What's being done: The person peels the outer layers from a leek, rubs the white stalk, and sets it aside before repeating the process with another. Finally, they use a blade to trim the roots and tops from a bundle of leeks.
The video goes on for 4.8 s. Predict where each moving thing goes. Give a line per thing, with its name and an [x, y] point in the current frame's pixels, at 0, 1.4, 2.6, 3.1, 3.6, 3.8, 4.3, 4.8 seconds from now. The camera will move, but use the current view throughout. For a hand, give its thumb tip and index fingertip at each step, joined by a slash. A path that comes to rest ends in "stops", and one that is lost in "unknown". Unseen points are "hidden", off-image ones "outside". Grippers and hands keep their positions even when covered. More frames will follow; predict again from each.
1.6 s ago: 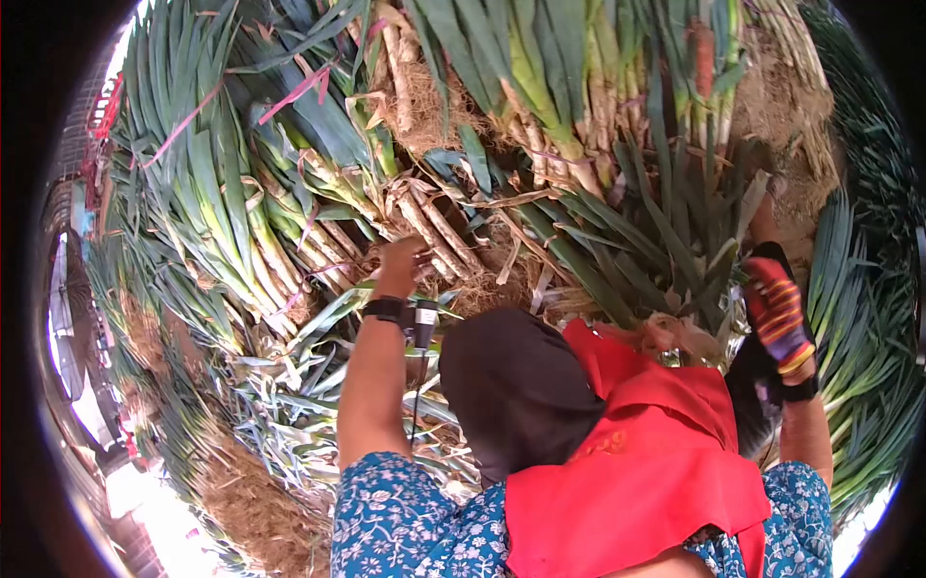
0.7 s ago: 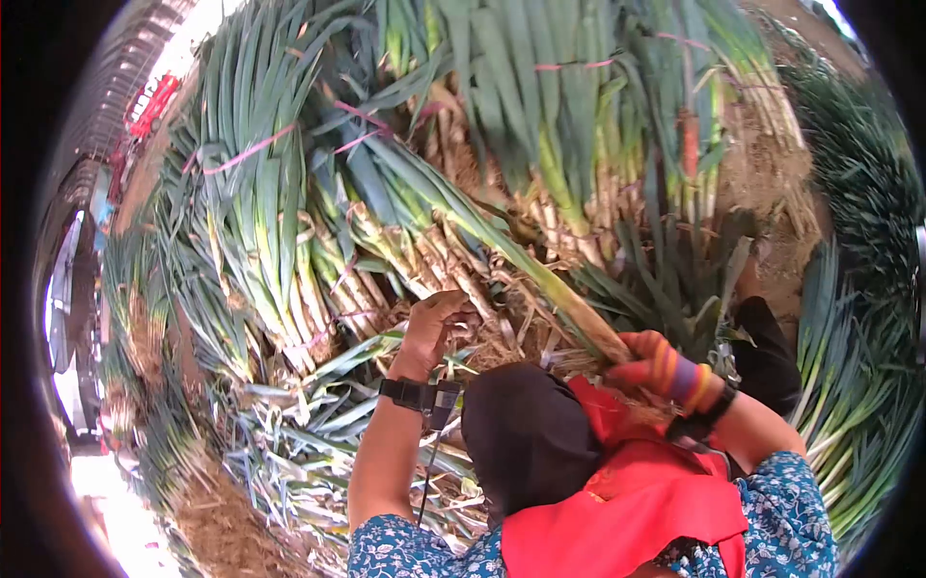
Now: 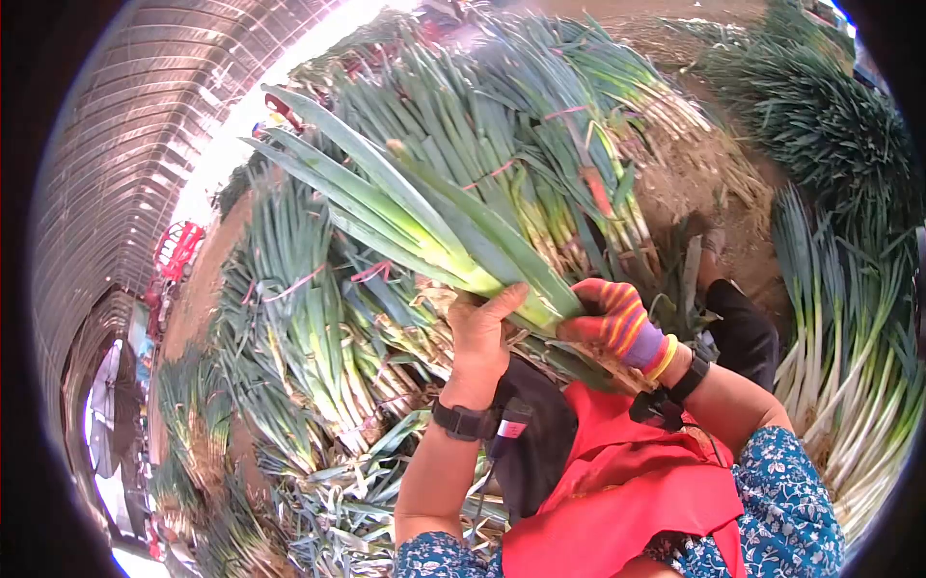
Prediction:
long leek with green leaves: [485, 277] [495, 258] [489, 354] [470, 359] [436, 361] [430, 357] [391, 358] [417, 369]
left hand: [522, 287]/[508, 265] [590, 316]/[582, 314] [488, 345]/[497, 335] [456, 356]/[479, 345] [365, 347]/[376, 350] [371, 352]/[380, 351] [458, 347]/[456, 344] [455, 351]/[454, 347]
right hand: [561, 335]/[557, 303] [597, 339]/[587, 332] [557, 367]/[550, 366] [592, 361]/[601, 355] [695, 337]/[700, 334] [610, 370]/[603, 320] [579, 387]/[578, 341] [655, 266]/[652, 271]

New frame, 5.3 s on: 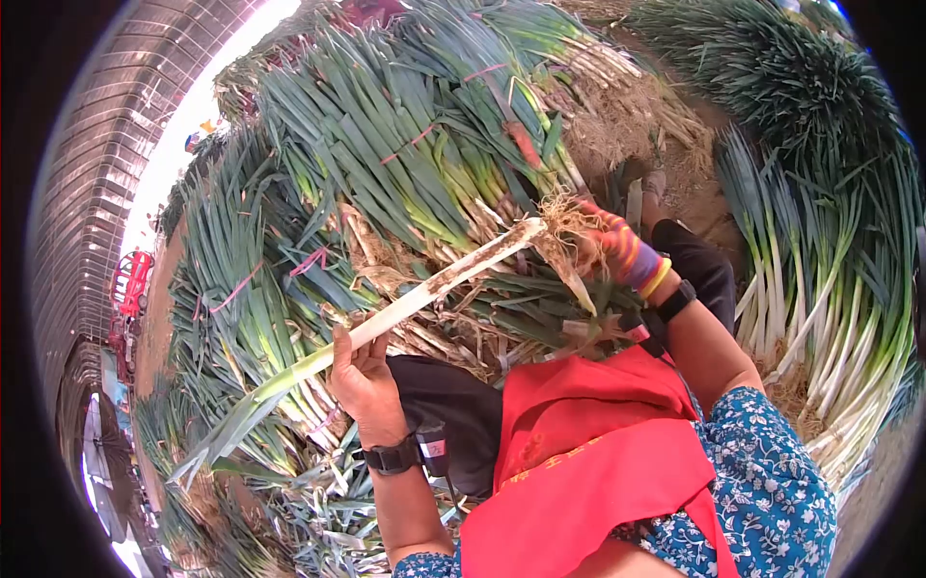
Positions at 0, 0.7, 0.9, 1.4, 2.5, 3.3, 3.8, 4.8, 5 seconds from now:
long leek with green leaves: [369, 329] [353, 346] [382, 348] [376, 364] [384, 365] [384, 373] [407, 372] [422, 342] [411, 343]
left hand: [332, 332]/[348, 325] [344, 332]/[352, 329] [391, 325]/[396, 324] [406, 346]/[398, 337] [387, 351]/[384, 344] [390, 362]/[380, 355] [462, 349]/[440, 337] [419, 327]/[427, 327] [406, 316]/[429, 331]
right hand: [582, 233]/[565, 203] [554, 330]/[537, 309] [482, 291]/[472, 262] [532, 229]/[546, 220] [543, 282]/[539, 277] [556, 284]/[560, 270] [474, 326]/[459, 300] [568, 298]/[563, 264] [540, 301]/[540, 281]

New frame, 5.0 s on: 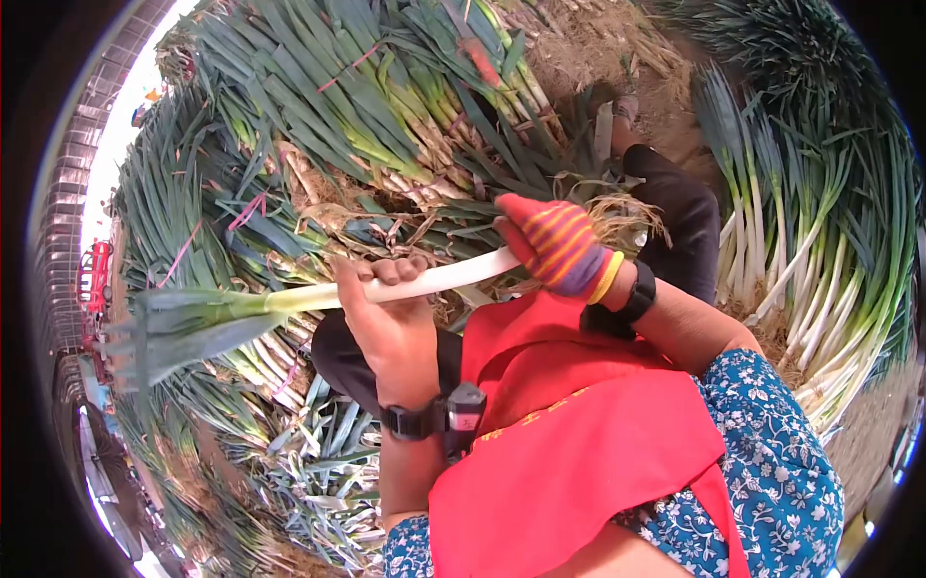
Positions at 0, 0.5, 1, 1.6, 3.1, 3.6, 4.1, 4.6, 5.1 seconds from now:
long leek with green leaves: [347, 295] [291, 281] [291, 285] [591, 54] hidden hidden hidden hidden hidden
thick leek with broad leaves: hidden hidden hidden hidden [343, 261] [327, 181] [339, 179] [342, 212] [355, 217]
left hand: [337, 261]/[367, 277] [336, 252]/[351, 282] [323, 252]/[340, 286] [434, 221]/[432, 220] [338, 271]/[350, 271] [283, 181]/[290, 168] [312, 174]/[303, 155] [325, 204]/[313, 187] [301, 195]/[300, 179]
right hand: [504, 230]/[504, 205] [525, 229]/[526, 210] [563, 245]/[575, 245] [661, 179]/[683, 162] [451, 262]/[440, 259] [525, 219]/[515, 188] [505, 250]/[501, 205] [409, 245]/[412, 223] [416, 262]/[397, 242]

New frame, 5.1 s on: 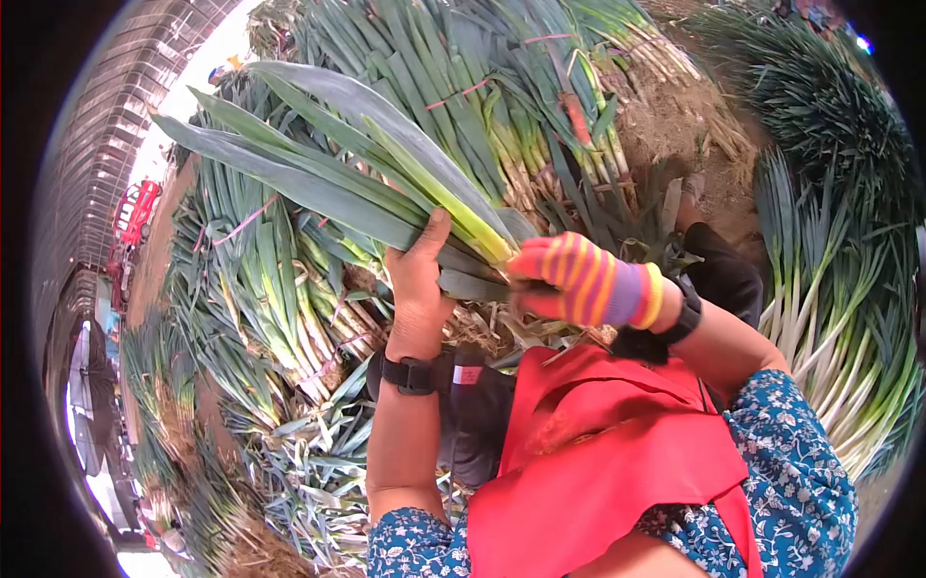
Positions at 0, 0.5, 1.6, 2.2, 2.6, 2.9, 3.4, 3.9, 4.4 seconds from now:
thick leek with broad leaves: [485, 243] [477, 229] [474, 265] [469, 259] [484, 272] [485, 269] [473, 243] [453, 202] [448, 197]
left hand: [438, 208]/[433, 192] [446, 207]/[433, 197] [400, 226]/[394, 207] [424, 224]/[426, 208] [432, 233]/[436, 223] [411, 241]/[407, 232] [448, 237]/[448, 224] [468, 247]/[476, 242] [460, 240]/[468, 225]
right hand: [530, 296]/[520, 274] [511, 281]/[488, 237] [578, 258]/[579, 235] [475, 256]/[470, 236] [536, 281]/[529, 260] [674, 314]/[672, 292] [578, 334]/[571, 322] [547, 312]/[537, 304] [554, 290]/[564, 246]

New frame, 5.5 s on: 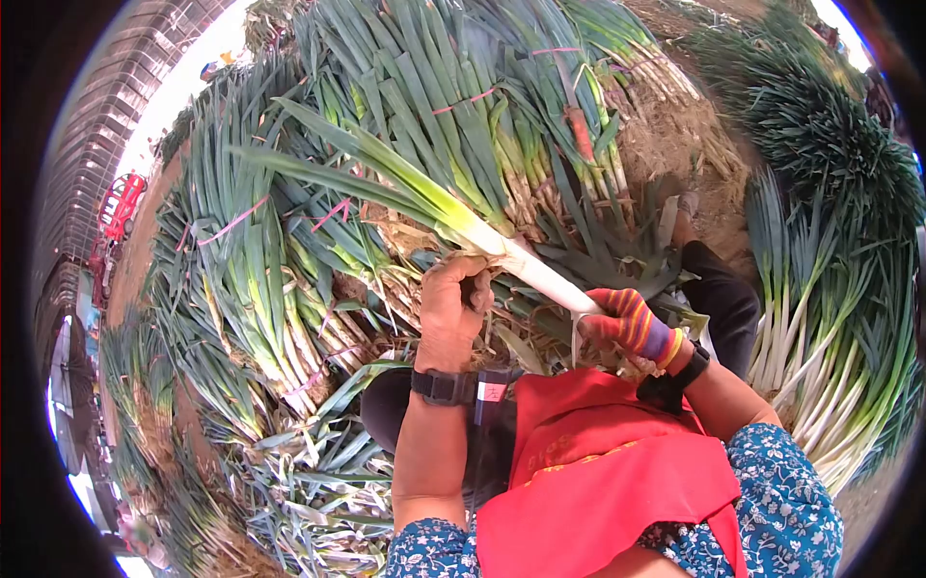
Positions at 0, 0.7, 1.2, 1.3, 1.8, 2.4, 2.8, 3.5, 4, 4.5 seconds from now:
thick leek with broad leaves: [475, 231] [465, 244] [484, 203] [491, 203] [491, 185] [495, 295] [348, 405] [414, 366] [492, 402] [427, 385]
left hand: [475, 259]/[477, 268] [455, 244]/[465, 239] [491, 239]/[499, 235] [523, 268]/[531, 264] [553, 300]/[557, 303] [488, 248]/[499, 296] [237, 376]/[268, 430] [404, 333]/[419, 365] [401, 400]/[420, 438] [362, 359]/[390, 406]
right hand: [584, 328]/[576, 309] [571, 331]/[558, 329] [572, 304]/[564, 290] [579, 300]/[571, 278] [584, 290]/[590, 242] [574, 347]/[545, 317] [655, 328]/[653, 320] [582, 302]/[589, 297] [645, 284]/[649, 278] [581, 288]/[579, 266]

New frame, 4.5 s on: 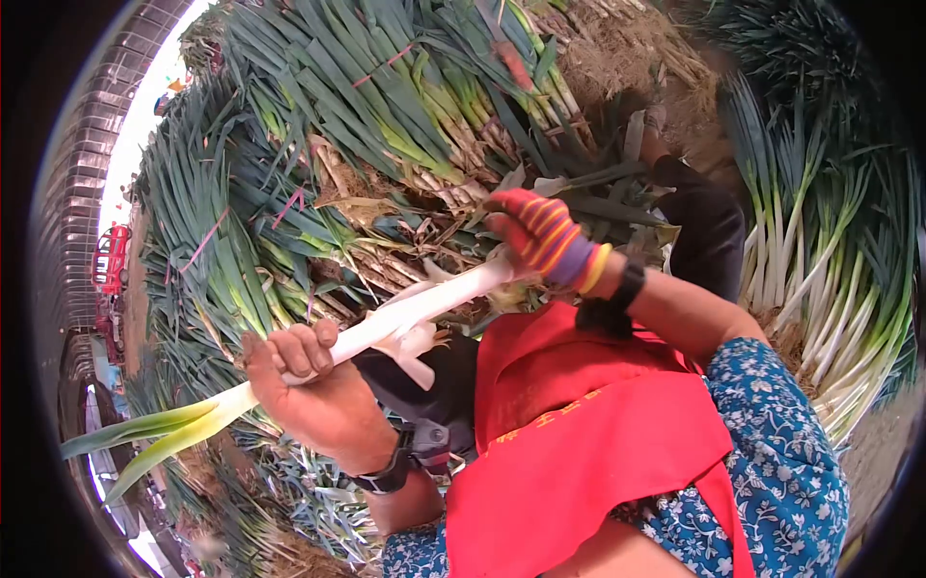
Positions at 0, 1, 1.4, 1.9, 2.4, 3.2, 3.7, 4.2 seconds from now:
thick leek with broad leaves: [326, 354] [301, 332] [289, 350] [300, 356] [343, 371] [314, 341] [317, 326] [299, 335]
left hand: [247, 342]/[279, 379] [225, 303]/[267, 331] [222, 325]/[247, 358] [199, 322]/[234, 354] [278, 353]/[300, 381] [209, 325]/[234, 356] [233, 323]/[257, 334] [239, 325]/[268, 333]
right hand: [502, 224]/[493, 201] [417, 356]/[356, 298] [574, 267]/[571, 251] [454, 349]/[431, 328] [585, 260]/[576, 251] [514, 280]/[503, 258] [517, 287]/[497, 243] [596, 226]/[585, 195]

